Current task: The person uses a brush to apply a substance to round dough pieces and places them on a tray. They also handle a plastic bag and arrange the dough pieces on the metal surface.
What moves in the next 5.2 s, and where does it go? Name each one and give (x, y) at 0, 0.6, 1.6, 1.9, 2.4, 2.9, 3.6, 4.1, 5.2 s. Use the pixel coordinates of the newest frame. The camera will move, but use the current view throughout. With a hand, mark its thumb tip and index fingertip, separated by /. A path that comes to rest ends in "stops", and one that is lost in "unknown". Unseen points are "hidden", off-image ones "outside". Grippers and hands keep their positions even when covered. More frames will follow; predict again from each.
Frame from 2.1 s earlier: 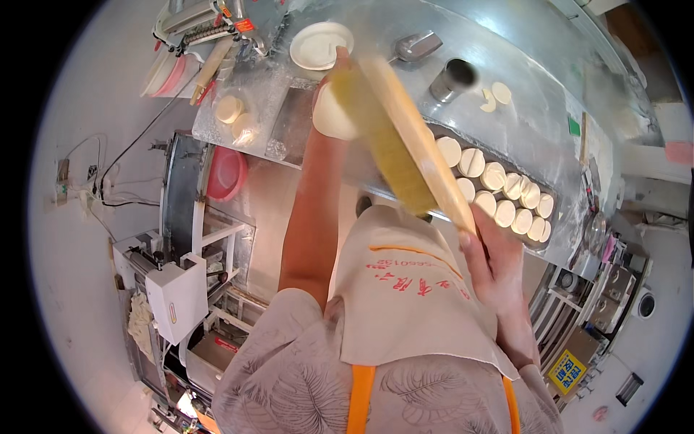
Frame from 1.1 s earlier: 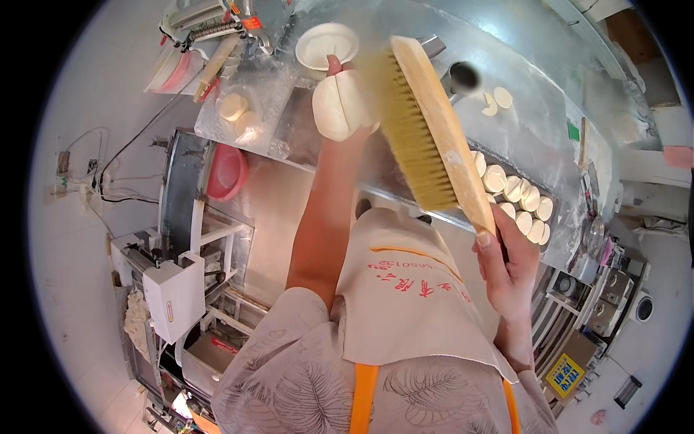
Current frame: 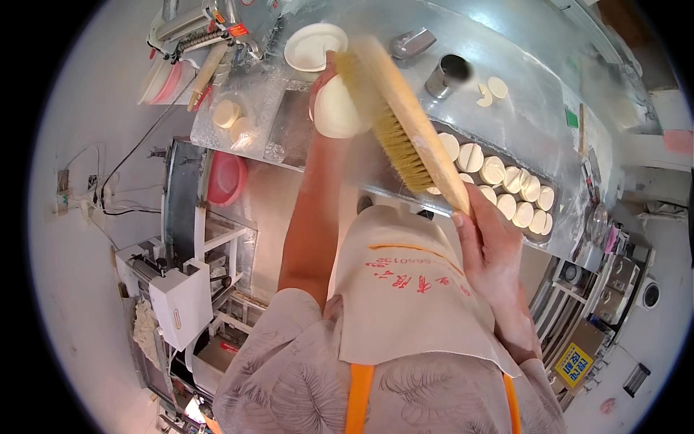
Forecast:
wooden brush with yellow bristles: (408, 125) (456, 141) (409, 112) (455, 159) (460, 151) (466, 151) (331, 154) hidden (352, 159)
stack of round dough wrappers: (339, 107) (314, 95) (342, 100) (325, 98) (341, 96) (342, 115) (265, 143) (354, 152) (335, 138)
left hand: (324, 55)/(352, 54) (298, 70)/(308, 75) (324, 55)/(352, 52) (309, 70)/(321, 70) (326, 55)/(339, 77) (340, 60)/(354, 90) (262, 99)/(249, 124) (362, 102)/(346, 120) (333, 132)/(346, 117)
right hand: (463, 223)/(467, 192) (494, 238)/(496, 213) (469, 213)/(472, 184) (489, 246)/(490, 222) (496, 239)/(496, 215) (491, 216)/(495, 196) (378, 187)/(358, 171) (376, 152)/(360, 136) (403, 175)/(403, 162)

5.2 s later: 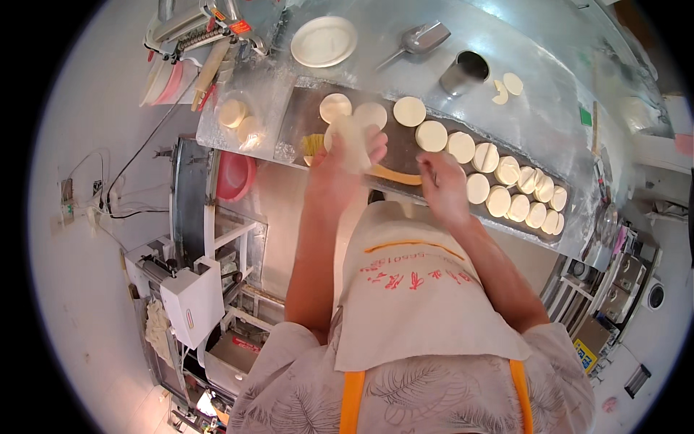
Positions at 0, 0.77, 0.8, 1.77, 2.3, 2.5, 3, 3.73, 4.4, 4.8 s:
wooden brush with yellow bristles: (369, 166) (409, 102) (398, 99) (397, 120) (395, 141) (409, 187) (420, 174) (415, 142) (425, 147) (433, 165)
stack of round dough wrappers: (350, 143) (344, 121) (347, 120) (333, 95) (328, 101) (340, 94) (316, 102) (344, 103) (344, 108) (341, 108)
left hand: (349, 138)/(361, 120) (338, 125)/(339, 107) (343, 122)/(342, 104) (340, 96)/(336, 81) (334, 91)/(341, 74) (330, 99)/(336, 79) (304, 106)/(312, 81) (347, 99)/(347, 79) (332, 106)/(339, 83) (332, 105)/(348, 83)
right hand: (419, 178)/(420, 165) (464, 180)/(453, 162) (457, 180)/(447, 159) (467, 212)/(458, 180) (467, 230)/(454, 206) (479, 256)/(465, 234) (491, 251)/(481, 223) (485, 230)/(479, 199) (495, 240)/(486, 210) (504, 252)/(494, 224)

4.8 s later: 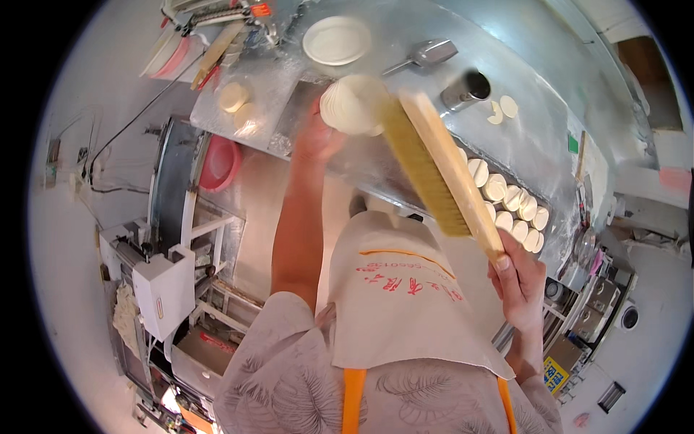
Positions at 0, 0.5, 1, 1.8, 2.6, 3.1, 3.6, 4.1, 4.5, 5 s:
wooden brush with yellow bristles: (438, 168) (438, 151) (423, 151) (438, 157) (423, 169) (421, 179) (445, 160) (441, 135) (413, 129) (411, 136)
stack of round dough wrappers: (351, 105) (351, 115) (353, 124) (361, 109) (364, 110) (359, 106) (352, 105) (356, 108) (349, 116) (344, 112)
left hand: (343, 100)/(361, 82) (330, 106)/(349, 88) (329, 121)/(348, 95) (354, 102)/(362, 88) (357, 107)/(365, 91) (346, 101)/(357, 84) (349, 94)/(357, 79) (341, 101)/(354, 85) (335, 108)/(351, 88) (331, 107)/(345, 90)
right hand: (499, 255)/(491, 229) (496, 245)/(487, 221) (489, 240)/(482, 215) (490, 245)/(480, 223) (476, 242)/(467, 222) (480, 247)/(471, 228) (497, 242)/(487, 220) (497, 231)/(485, 209) (476, 220)/(468, 195) (475, 224)/(469, 201)

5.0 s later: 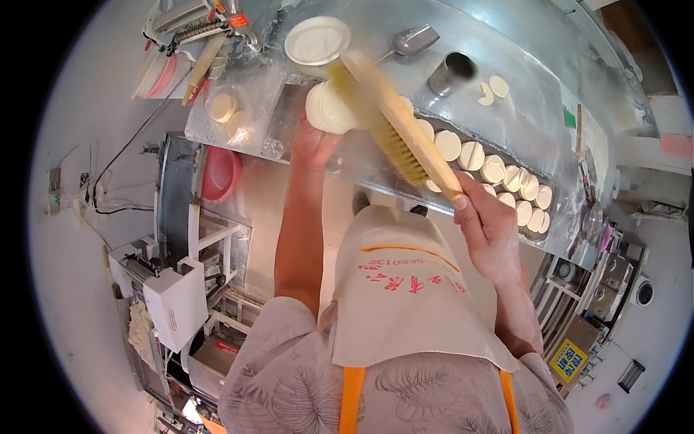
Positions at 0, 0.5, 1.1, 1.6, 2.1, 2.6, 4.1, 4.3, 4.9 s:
wooden brush with yellow bristles: (395, 123) (430, 137) (402, 115) (398, 119) (395, 142) (404, 144) (417, 172) (430, 157) (433, 138)
stack of round dough wrappers: (331, 107) (334, 95) (338, 105) (335, 112) (330, 114) (325, 110) (314, 108) (322, 110) (333, 106)
left hand: (317, 104)/(330, 86) (319, 95)/(334, 76) (331, 101)/(341, 81) (326, 107)/(337, 88) (317, 108)/(332, 89) (311, 106)/(326, 88) (303, 99)/(322, 79) (310, 97)/(327, 77) (319, 103)/(328, 87)
right hand: (468, 207)/(460, 184) (490, 218)/(479, 200) (471, 202)/(458, 181) (467, 205)/(457, 182) (467, 222)/(461, 198) (471, 217)/(466, 193) (474, 243)/(465, 223) (484, 234)/(473, 215) (488, 228)/(478, 206)

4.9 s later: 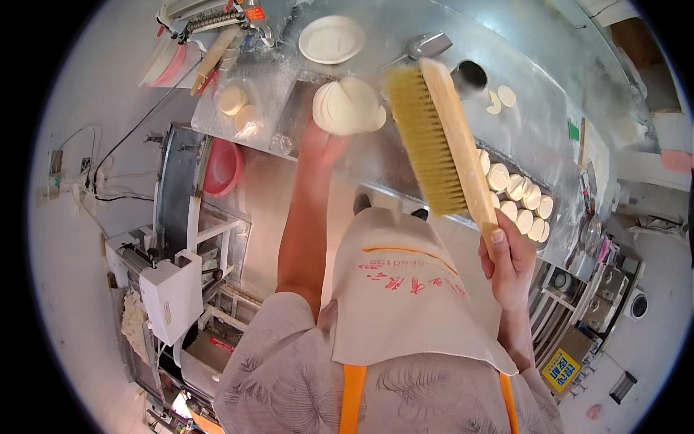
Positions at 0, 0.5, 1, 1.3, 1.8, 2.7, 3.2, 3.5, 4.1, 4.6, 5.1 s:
wooden brush with yellow bristles: (445, 143) (406, 139) (451, 150) (463, 159) (379, 171) (338, 148) stops
stack of round dough wrappers: (345, 106) (342, 109) (353, 113) (325, 130) (293, 170) (270, 157) (244, 123) (250, 125) (257, 127) stops
left hand: (332, 103)/(341, 87) (326, 105)/(342, 88) (344, 104)/(353, 98) (325, 120)/(328, 123) (285, 157)/(294, 156) (260, 148)/(266, 146) (227, 118)/(241, 117) (235, 120)/(247, 122) (247, 124)/(249, 126) (245, 132)/(242, 132) (245, 135)/(248, 137)
right hand: (496, 232)/(486, 212) (469, 213)/(464, 191) (501, 226)/(492, 209) (500, 220)/(492, 209) (422, 207)/(420, 188) (306, 146)/(306, 137) (254, 118)/(258, 114) (254, 112)/(256, 107) (260, 119)/(264, 108) (263, 118)/(264, 106) (264, 126)/(267, 110)

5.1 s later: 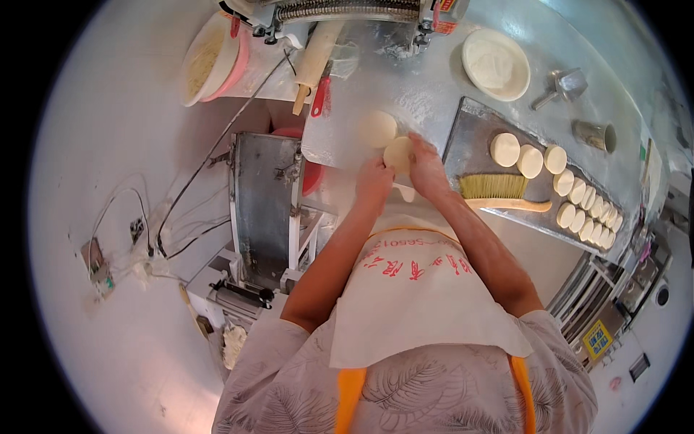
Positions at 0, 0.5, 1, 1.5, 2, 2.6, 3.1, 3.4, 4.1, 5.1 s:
stack of round dough wrappers: (399, 155) (404, 156) (404, 157) (404, 157) (413, 153) (411, 154) (400, 159) (398, 160) hidden (413, 148)
clear plastic bag with dough wrappers: (385, 139) (385, 139) (391, 144) (392, 146) (396, 151) (393, 148) (396, 149) (395, 152) (393, 151) (408, 145)
left hand: (394, 169)/(396, 170) (395, 168)/(393, 171) (360, 122)/(348, 113) (357, 118)/(354, 114) (352, 138)/(354, 146) (358, 141)/(366, 137) (395, 136)/(400, 127) (398, 132)/(408, 131) (392, 132)/(396, 130) (391, 143)/(392, 139)
right hand: (414, 156)/(412, 134) (417, 156)/(416, 139) (434, 160)/(436, 173) (438, 176)/(437, 180) (455, 174)/(444, 176) (441, 154)/(436, 150) (406, 135)/(400, 128) (399, 138)/(392, 135) (396, 147)/(398, 148) (449, 191)/(443, 188)

